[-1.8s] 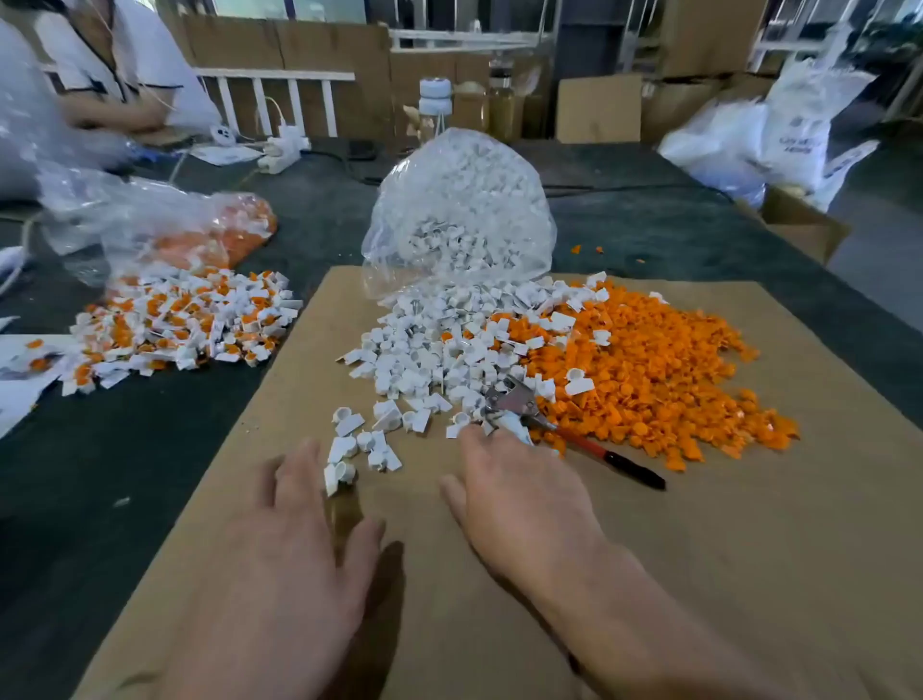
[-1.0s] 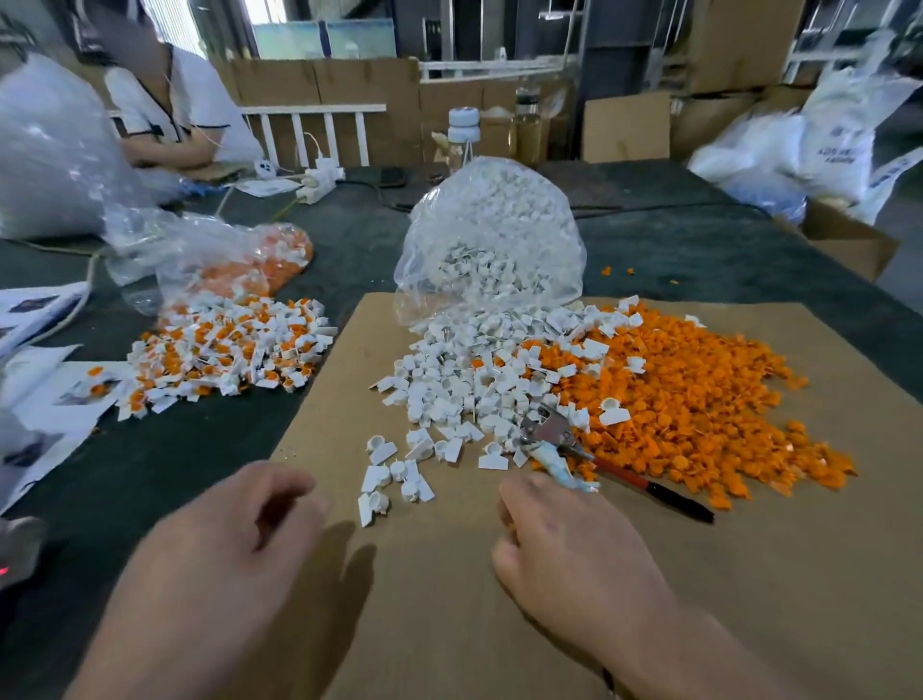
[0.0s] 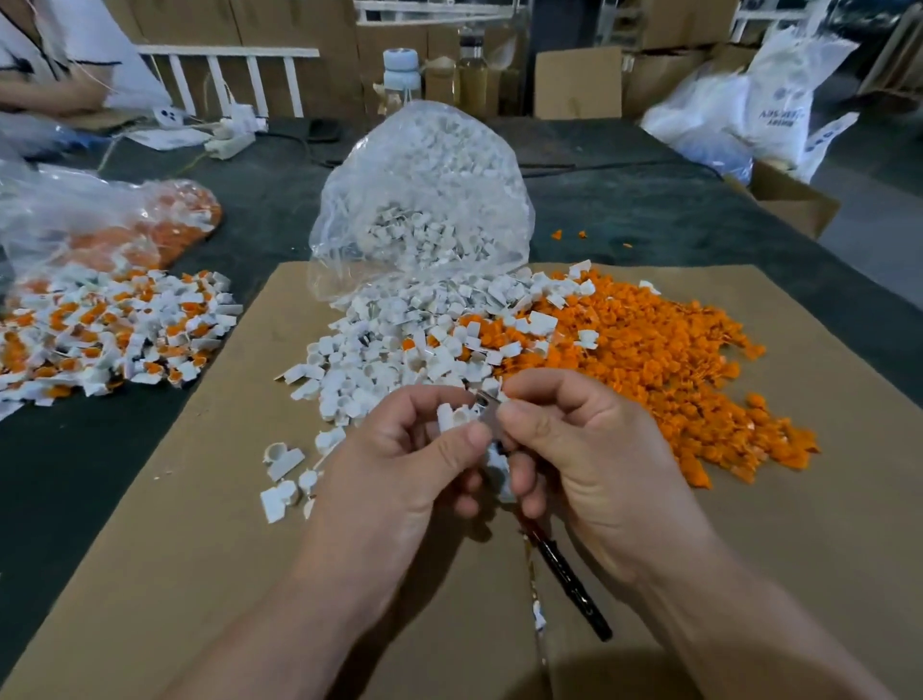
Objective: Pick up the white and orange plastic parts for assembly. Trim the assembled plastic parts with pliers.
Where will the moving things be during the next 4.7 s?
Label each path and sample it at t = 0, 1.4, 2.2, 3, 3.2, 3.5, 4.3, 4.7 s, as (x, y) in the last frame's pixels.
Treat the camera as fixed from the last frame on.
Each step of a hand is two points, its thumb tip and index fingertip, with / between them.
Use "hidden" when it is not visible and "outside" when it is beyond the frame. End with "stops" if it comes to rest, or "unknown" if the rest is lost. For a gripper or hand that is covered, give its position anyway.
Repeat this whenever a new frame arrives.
pliers with red and black handles: (519, 498) (519, 498) (519, 498) (519, 498) (520, 480) (532, 443) (536, 442) (543, 443)
white plastic part: (457, 419) (472, 421) (474, 425) (433, 396) (418, 391) (405, 381) (427, 379) (433, 383)
orange plastic part: hidden (488, 428) (488, 432) (449, 401) (434, 395) (423, 384) (446, 386) (452, 390)
left hand: (502, 428)/(479, 403) (482, 438)/(477, 426) (493, 442)/(480, 434) (459, 428)/(445, 415) (440, 416)/(429, 408) (428, 407)/(414, 404) (446, 415)/(438, 401) (448, 416)/(440, 405)
right hand: (499, 410)/(497, 391) (500, 428)/(490, 429) (505, 439)/(498, 445) (504, 562)/(527, 443) (520, 536)/(533, 437) (551, 478)/(539, 405) (525, 483)/(512, 439) (532, 486)/(506, 443)

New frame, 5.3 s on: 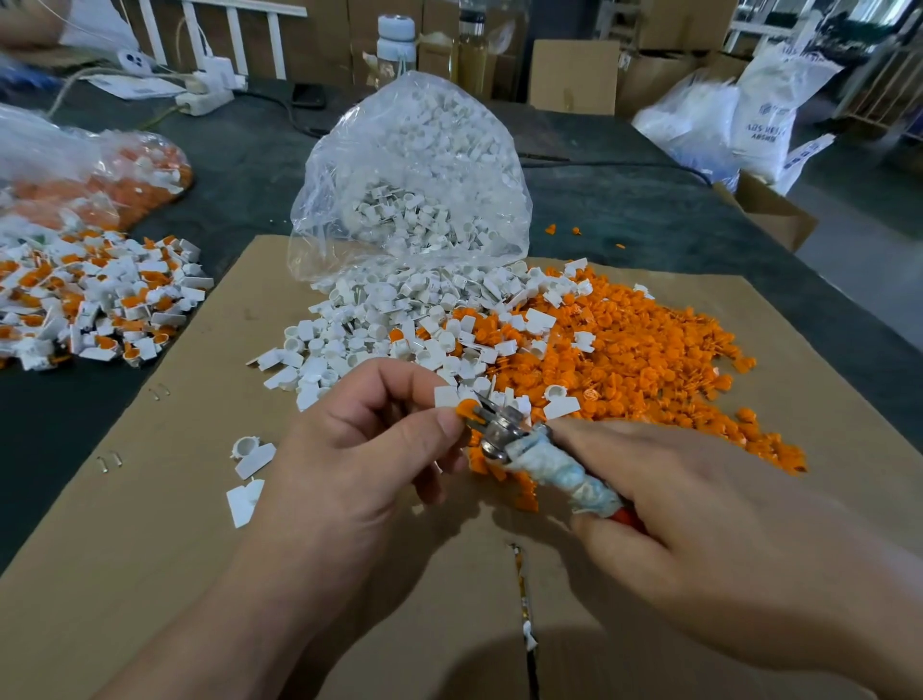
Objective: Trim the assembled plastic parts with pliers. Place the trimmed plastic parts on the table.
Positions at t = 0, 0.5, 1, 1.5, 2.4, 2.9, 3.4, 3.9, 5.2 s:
pliers with red and black handles: (565, 471) (564, 473) (569, 485) (568, 490) (664, 453) stops
white plastic part: (450, 395) (455, 395) (465, 405) (445, 404) (488, 456) (483, 448) (512, 474) (506, 480) hidden
left hand: (458, 430)/(454, 419) (458, 425)/(457, 417) (461, 431)/(470, 429) (448, 429)/(449, 436) (479, 433)/(485, 437) (477, 436)/(478, 430) (512, 449)/(512, 432) (506, 466)/(505, 461) (372, 443)/(368, 448)
right hand: (547, 501)/(539, 479) (529, 501)/(552, 491) (540, 505)/(577, 508) (546, 527)/(578, 466) (488, 446)/(494, 475) (485, 453)/(491, 463) (499, 444)/(506, 506) (495, 448)/(498, 492) (454, 485)/(451, 440)

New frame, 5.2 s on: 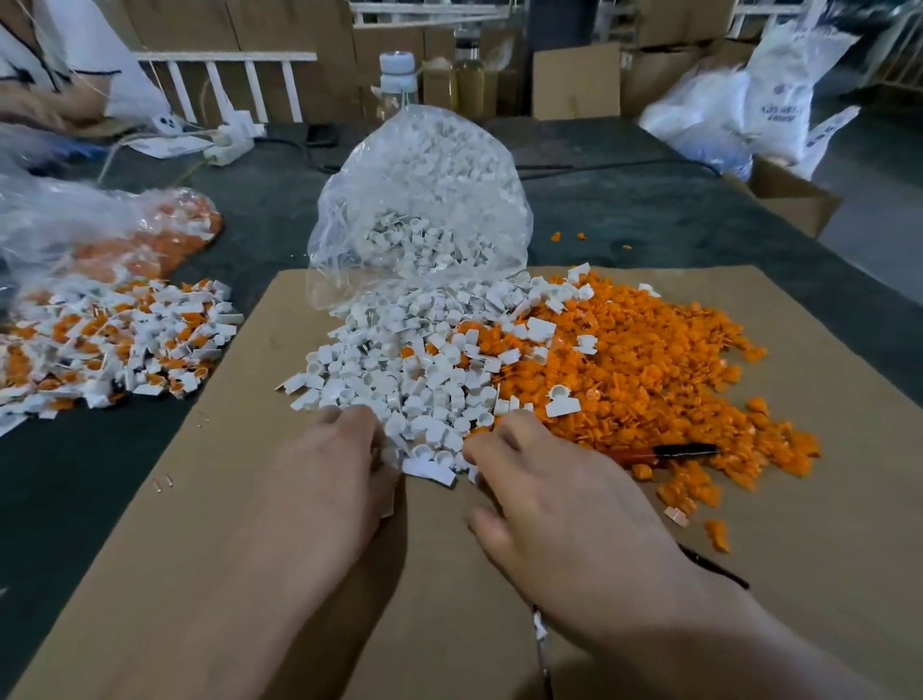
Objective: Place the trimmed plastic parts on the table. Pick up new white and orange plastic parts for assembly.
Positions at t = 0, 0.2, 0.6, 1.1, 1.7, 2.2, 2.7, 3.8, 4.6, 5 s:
white plastic part: hidden hidden hidden (429, 417) (446, 406) (451, 401) (445, 398) (452, 405) (443, 408) (446, 414)
orange plastic part: hidden hidden hidden hidden hidden (497, 374) (475, 382) (467, 399) (464, 415) (467, 422)
left hand: (388, 454)/(383, 458) (409, 455)/(381, 442) (409, 450)/(397, 454) (445, 415)/(436, 403) (458, 410)/(453, 394) (454, 409)/(459, 388) (458, 414)/(445, 385) (457, 425)/(468, 386) (448, 420)/(470, 391) (458, 425)/(463, 414)
right hand: (459, 487)/(456, 446) (489, 444)/(494, 409) (473, 399)/(493, 378) (538, 373)/(529, 338) (540, 349)/(539, 353) (512, 385)/(487, 364) (487, 391)/(473, 378) (468, 398)/(461, 404) (469, 402)/(454, 397) (471, 408)/(457, 414)

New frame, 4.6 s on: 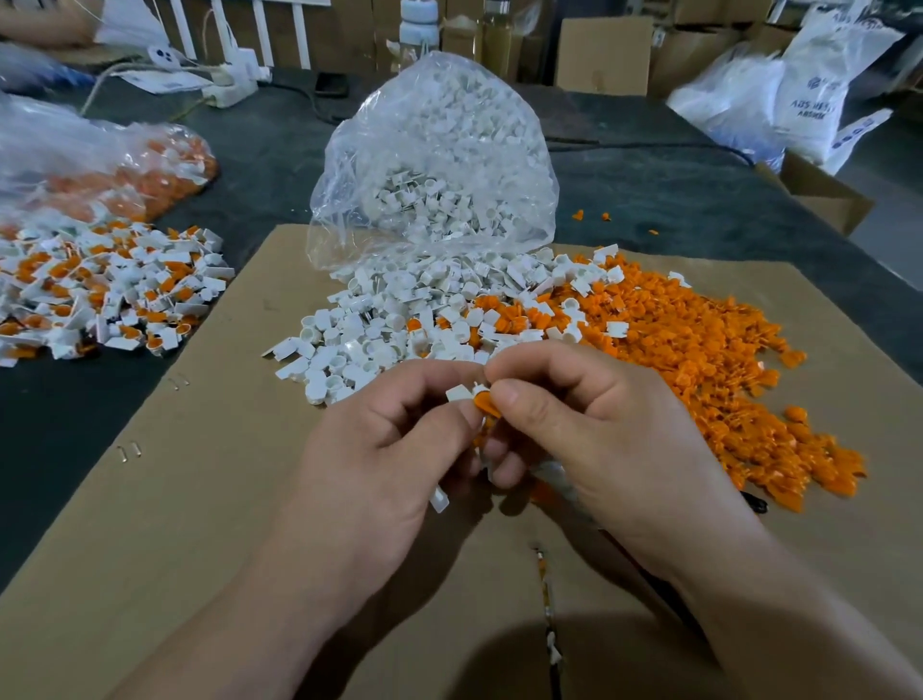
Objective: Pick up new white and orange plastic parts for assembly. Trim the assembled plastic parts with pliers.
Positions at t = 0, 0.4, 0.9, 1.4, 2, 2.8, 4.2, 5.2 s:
pliers with red and black handles: (570, 494) (570, 494) (570, 494) (570, 494) (613, 450) (571, 457) (577, 436) (587, 426)
white plastic part: (463, 394) (465, 401) (463, 388) (443, 373) (440, 379) (444, 372) (462, 363) (444, 376)
orange plastic part: (487, 404) (490, 412) (486, 404) (463, 382) (461, 383) (467, 374) (480, 373) (461, 379)
left hand: (469, 409)/(496, 376) (477, 414)/(486, 402) (483, 407)/(480, 402) (459, 404)/(460, 401) (471, 419)/(457, 403) (461, 391)/(458, 401) (467, 388)/(465, 396) (441, 384)/(448, 397)
right hand: (494, 389)/(478, 382) (496, 397)/(480, 403) (495, 392)/(478, 385) (567, 505)/(574, 383) (623, 483)/(608, 422) (578, 495)/(537, 419) (562, 472)/(555, 464) (571, 459)/(586, 406)

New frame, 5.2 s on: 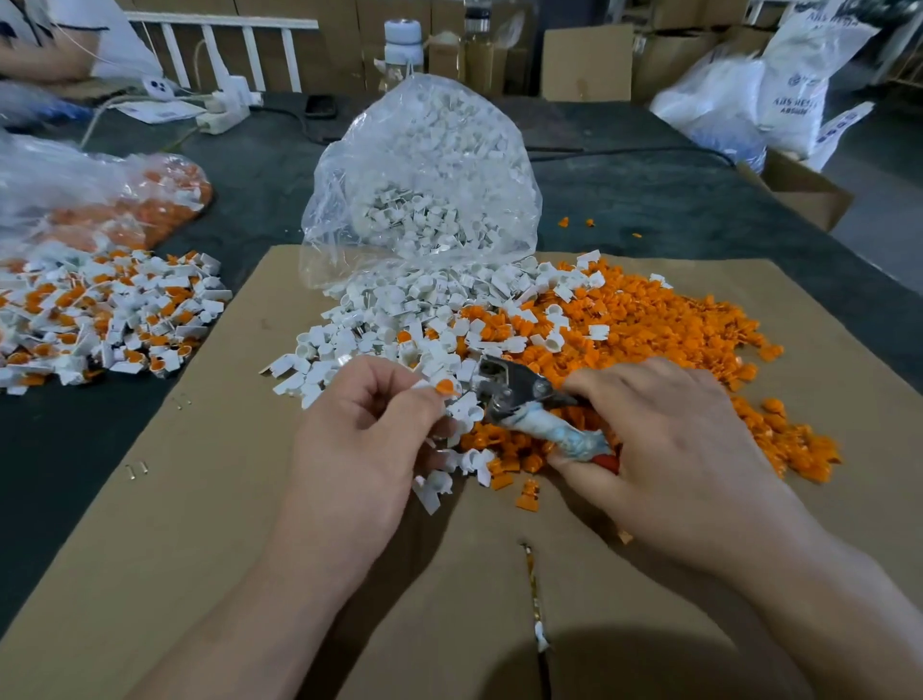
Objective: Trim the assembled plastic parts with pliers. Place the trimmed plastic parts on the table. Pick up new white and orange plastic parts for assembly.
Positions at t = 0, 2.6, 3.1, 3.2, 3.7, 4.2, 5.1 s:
pliers with red and black handles: (562, 426) (645, 417) stops
white plastic part: (430, 385) (575, 394) (547, 397) (534, 426) (209, 309) (90, 414) (90, 414)
right hand: (552, 458)/(568, 407) (578, 409)/(580, 452) (560, 394)/(563, 450) (542, 412)/(551, 461) (498, 480)/(533, 503) (464, 525)/(489, 489) (524, 438)/(498, 417)

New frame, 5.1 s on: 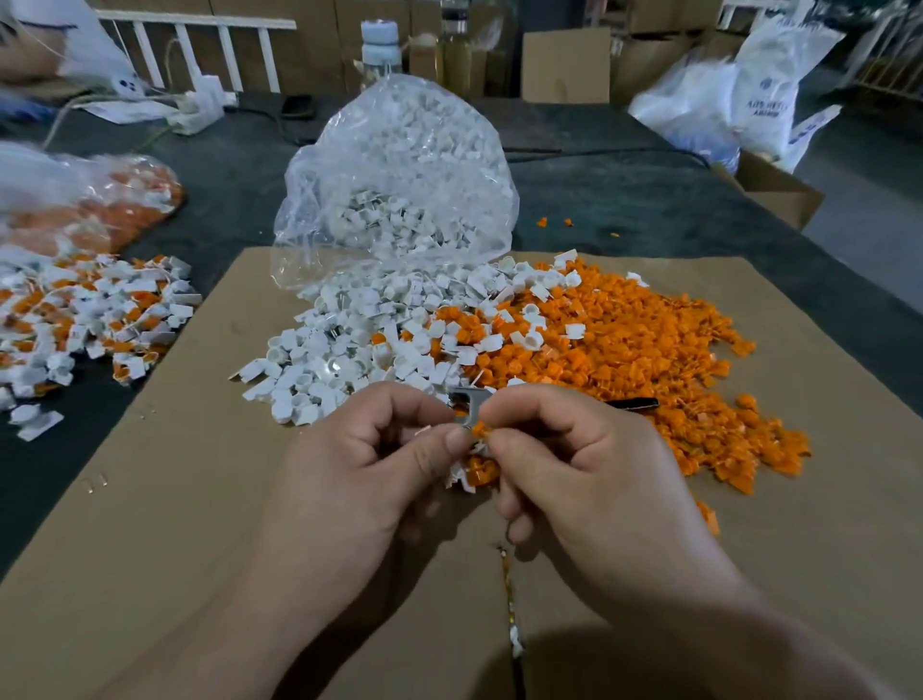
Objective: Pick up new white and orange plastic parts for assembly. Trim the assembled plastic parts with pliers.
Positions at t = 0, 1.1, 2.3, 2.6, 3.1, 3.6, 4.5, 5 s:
pliers with red and black handles: (483, 404) (483, 404) (483, 404) (483, 404) (483, 404) (524, 447) stops
white plastic part: (427, 432) (454, 433) (460, 432) (457, 428) (444, 425) (409, 401) (398, 388) (400, 390)
orange plastic part: (480, 430) (480, 439) (478, 437) (477, 436) (466, 436) (429, 407) (421, 395) (424, 395)
left hand: (470, 443)/(457, 426) (486, 454)/(462, 424) (479, 455)/(468, 429) (475, 462)/(461, 427) (465, 451)/(453, 435) (431, 436)/(423, 423) (440, 425)/(417, 407) (425, 419)/(417, 414)
right hand: (494, 440)/(468, 419) (476, 446)/(475, 432) (482, 452)/(466, 443) (481, 458)/(470, 431) (487, 455)/(491, 435) (524, 480)/(528, 386) (523, 478)/(504, 412) (518, 478)/(508, 417)

